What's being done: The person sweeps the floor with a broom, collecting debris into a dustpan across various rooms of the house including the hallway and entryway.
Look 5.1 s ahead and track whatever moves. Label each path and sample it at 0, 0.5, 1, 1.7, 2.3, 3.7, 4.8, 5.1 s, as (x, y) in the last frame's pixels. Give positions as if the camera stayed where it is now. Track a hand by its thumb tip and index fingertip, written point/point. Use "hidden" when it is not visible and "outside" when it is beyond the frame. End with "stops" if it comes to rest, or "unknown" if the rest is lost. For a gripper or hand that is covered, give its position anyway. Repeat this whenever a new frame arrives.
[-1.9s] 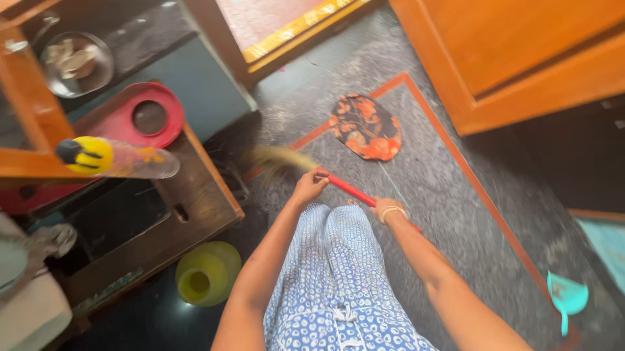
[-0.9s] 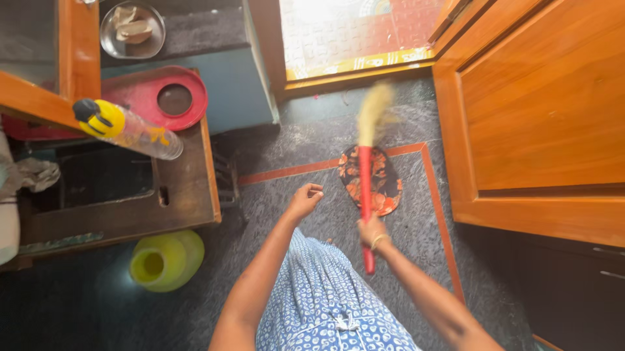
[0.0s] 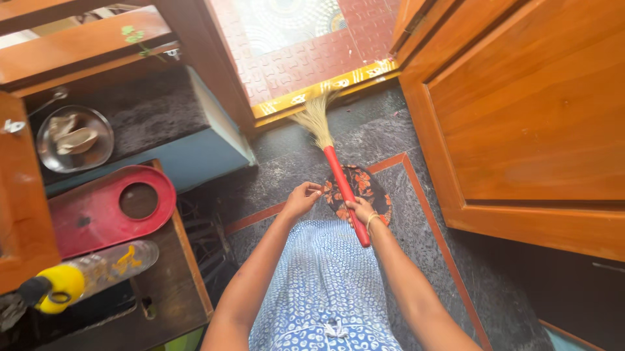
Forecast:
grass broom with red handle: (332, 159) (341, 147) (360, 120) (403, 94) (400, 77) (395, 122) (373, 165) (416, 226)
curved metal sickle: hidden hidden hidden (371, 68) (374, 75) (322, 129) stops
left hand: (319, 192)/(318, 188) (322, 186)/(321, 182) (326, 153)/(326, 149) (373, 90)/(371, 87) (382, 73)/(380, 72) (342, 139)/(342, 137) (365, 180)/(366, 176) (375, 195)/(375, 192)
right hand: (348, 204)/(348, 203) (353, 191)/(352, 192) (364, 146)/(360, 153) (380, 96)/(377, 100) (405, 96)/(404, 100) (376, 144)/(378, 145) (355, 210)/(367, 204) (390, 260)/(397, 253)

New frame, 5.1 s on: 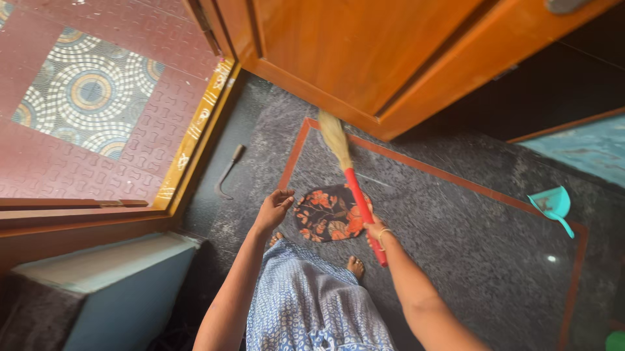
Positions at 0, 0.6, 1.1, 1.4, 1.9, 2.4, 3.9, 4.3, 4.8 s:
grass broom with red handle: (352, 178) (348, 207) (344, 216) (327, 225) (349, 183) (346, 176) (416, 218) (376, 215) (423, 218)
black and orange floral mat: (332, 213) (332, 213) (332, 213) (332, 213) (332, 213) (324, 212) (336, 189) (299, 164) (302, 165)
left hand: (293, 198)/(292, 193) (373, 231)/(369, 223) (350, 265)/(346, 258) (345, 269)/(341, 263) (319, 245)/(315, 243) (313, 224)/(308, 231) (358, 186)/(344, 194) (324, 173)/(324, 175) (326, 212)/(326, 208)
right hand: (359, 221)/(360, 210) (379, 253)/(376, 238) (370, 279)/(373, 257) (380, 275)/(377, 257) (385, 245)/(389, 234) (387, 243)/(393, 240) (446, 269)/(449, 253) (410, 279)/(414, 260) (431, 263)/(435, 254)

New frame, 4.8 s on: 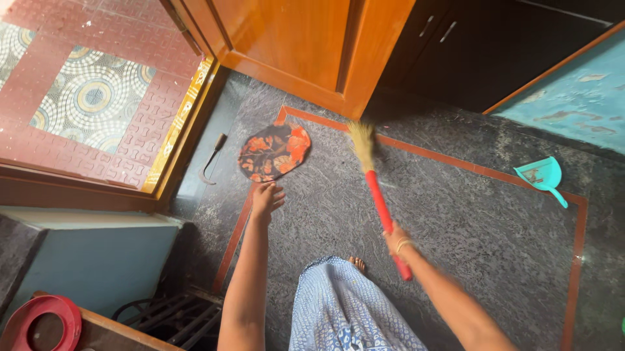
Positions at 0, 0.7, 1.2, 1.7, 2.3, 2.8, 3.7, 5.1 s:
grass broom with red handle: (374, 185) (416, 165) (412, 142) (426, 172) (489, 194) (432, 276) (531, 273) (530, 178)
black and orange floral mat: (274, 152) (261, 149) stops
left hand: (273, 182)/(275, 179) (371, 166)/(371, 165) (393, 156)/(391, 156) (408, 166)/(405, 165) (415, 249)/(411, 243) (456, 272)/(450, 266) (557, 275)/(546, 267) (564, 206)/(555, 203)
right hand: (382, 228)/(388, 222) (441, 211)/(444, 200) (428, 177)/(431, 169) (440, 232)/(445, 221) (497, 232)/(497, 220) (479, 309)/(469, 284) (606, 324)/(592, 298) (571, 231)/(567, 212)

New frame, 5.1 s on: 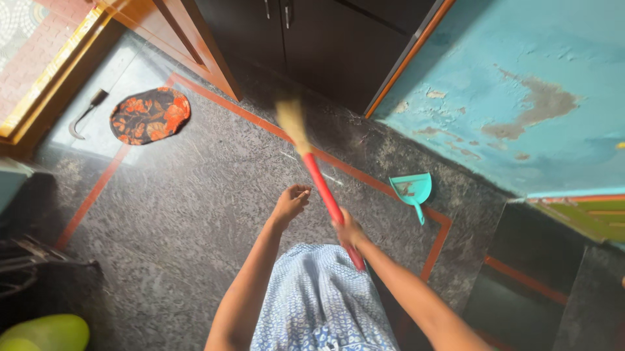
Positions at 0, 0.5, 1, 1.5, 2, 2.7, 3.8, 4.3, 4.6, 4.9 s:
grass broom with red handle: (312, 168) (380, 169) (316, 195) (395, 207) (380, 282) (447, 258) (433, 223) (476, 195) (456, 203) (474, 176)
left hand: (309, 192)/(310, 190) (330, 198)/(330, 194) (337, 213)/(335, 208) (331, 273)/(329, 264) (362, 298)/(361, 289) (457, 298)/(448, 290) (447, 309)/(439, 302) (457, 274)/(451, 267) (487, 256)/(481, 251) (472, 254)/(466, 248)
right hand: (332, 222)/(340, 206) (394, 203)/(394, 199) (358, 224)/(357, 214) (417, 246)/(419, 241) (444, 303)/(431, 281) (514, 263)/(497, 244) (482, 236)/(468, 222) (583, 243)/(570, 239) (502, 232)/(498, 224) (535, 215)/(523, 199)

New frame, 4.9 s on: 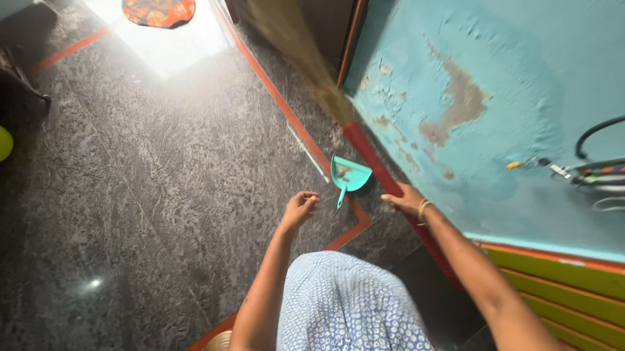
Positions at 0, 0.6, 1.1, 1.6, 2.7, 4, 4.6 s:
grass broom with red handle: (353, 134) (353, 131) (350, 133) (346, 131) (349, 144) (356, 152) (360, 144)
turquoise plastic dustpan: (349, 175) (349, 175) (349, 175) (317, 161) (302, 136) stops
left hand: (314, 200)/(317, 197) (318, 190)/(315, 190) (325, 191)/(322, 189) (328, 185)/(326, 188) (290, 145)/(285, 143) stops
right hand: (382, 194)/(386, 182) (355, 143)/(360, 129) (351, 141)/(353, 128) (349, 144)/(351, 129) (351, 156)/(354, 141) (362, 164)/(361, 149) (367, 155)/(365, 140)

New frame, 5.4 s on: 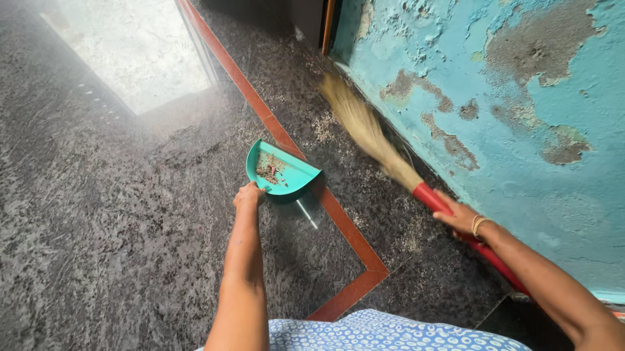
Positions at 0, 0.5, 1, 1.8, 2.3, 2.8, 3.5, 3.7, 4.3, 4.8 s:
grass broom with red handle: (425, 193) (408, 192) (340, 252) (384, 267) (395, 174) (396, 202) (408, 202) (396, 181) (400, 211) (381, 174)
turquoise plastic dustpan: (279, 170) (262, 163) (224, 102) (291, 111) (291, 168) (302, 177) (289, 172) (287, 176) (279, 182) (259, 181)
left hand: (264, 191)/(256, 188) (246, 189)/(238, 184) (216, 139)/(209, 141) (269, 147)/(262, 145) (271, 192)/(263, 185) (284, 196)/(277, 193) (272, 194)/(265, 192) (272, 199)/(265, 196) (261, 204)/(254, 203) (247, 206)/(239, 205)
right hand: (434, 216)/(437, 189) (418, 216)/(421, 199) (357, 264)/(352, 248) (392, 286)/(392, 266) (403, 198)/(407, 183) (412, 230)/(402, 194) (422, 227)/(420, 197) (406, 206)/(406, 175) (406, 233)/(409, 204) (389, 196)/(392, 168)

